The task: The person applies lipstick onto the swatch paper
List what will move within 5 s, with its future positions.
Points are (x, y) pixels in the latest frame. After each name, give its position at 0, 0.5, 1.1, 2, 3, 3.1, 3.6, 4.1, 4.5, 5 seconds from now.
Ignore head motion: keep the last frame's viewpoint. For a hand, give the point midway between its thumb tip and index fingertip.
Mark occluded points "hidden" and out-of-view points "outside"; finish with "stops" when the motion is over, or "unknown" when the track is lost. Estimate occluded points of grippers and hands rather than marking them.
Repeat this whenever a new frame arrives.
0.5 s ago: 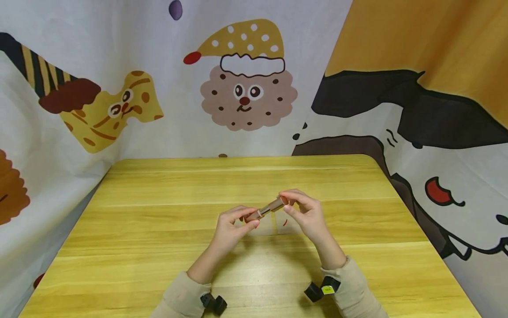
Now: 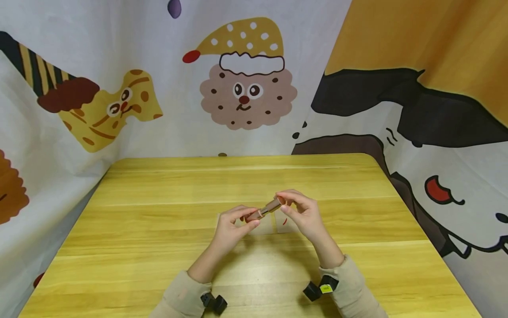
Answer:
rose-gold lipstick tube: (255, 215) (254, 216) (253, 216) (241, 208) (215, 198) (212, 198) (206, 196) (204, 199) (204, 203) (204, 207)
rose-gold lipstick cap: (274, 205) (270, 207) (266, 208) (252, 203) (221, 192) (219, 191) (209, 190) (204, 192) (205, 196) (204, 200)
left hand: (260, 218) (261, 218) (260, 218) (247, 210) (220, 199) (217, 198) (208, 197) (204, 200) (206, 204) (205, 208)
right hand: (280, 201) (278, 202) (274, 206) (260, 201) (224, 190) (221, 189) (209, 188) (203, 192) (204, 195) (202, 199)

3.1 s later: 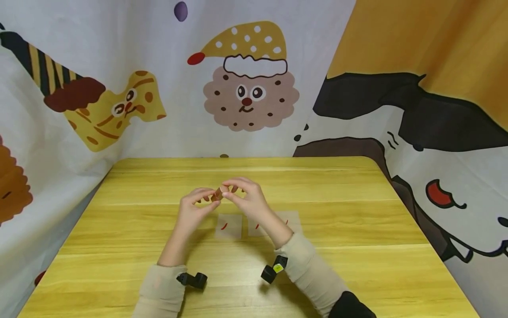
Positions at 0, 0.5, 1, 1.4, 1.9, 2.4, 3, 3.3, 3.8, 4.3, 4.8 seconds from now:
rose-gold lipstick tube: (214, 198) (208, 196) (205, 200) (206, 203) (205, 207) (206, 211) stops
rose-gold lipstick cap: (221, 192) (211, 190) (206, 193) (207, 197) (205, 200) (206, 202) stops
left hand: (219, 198) (210, 197) (206, 201) (207, 204) (207, 208) (208, 211) (208, 212) (207, 212) (207, 212) (206, 211) (202, 207)
right hand: (223, 190) (211, 189) (205, 192) (206, 196) (204, 199) (204, 203) (203, 203) (203, 203) (203, 202) (207, 200) (221, 197)

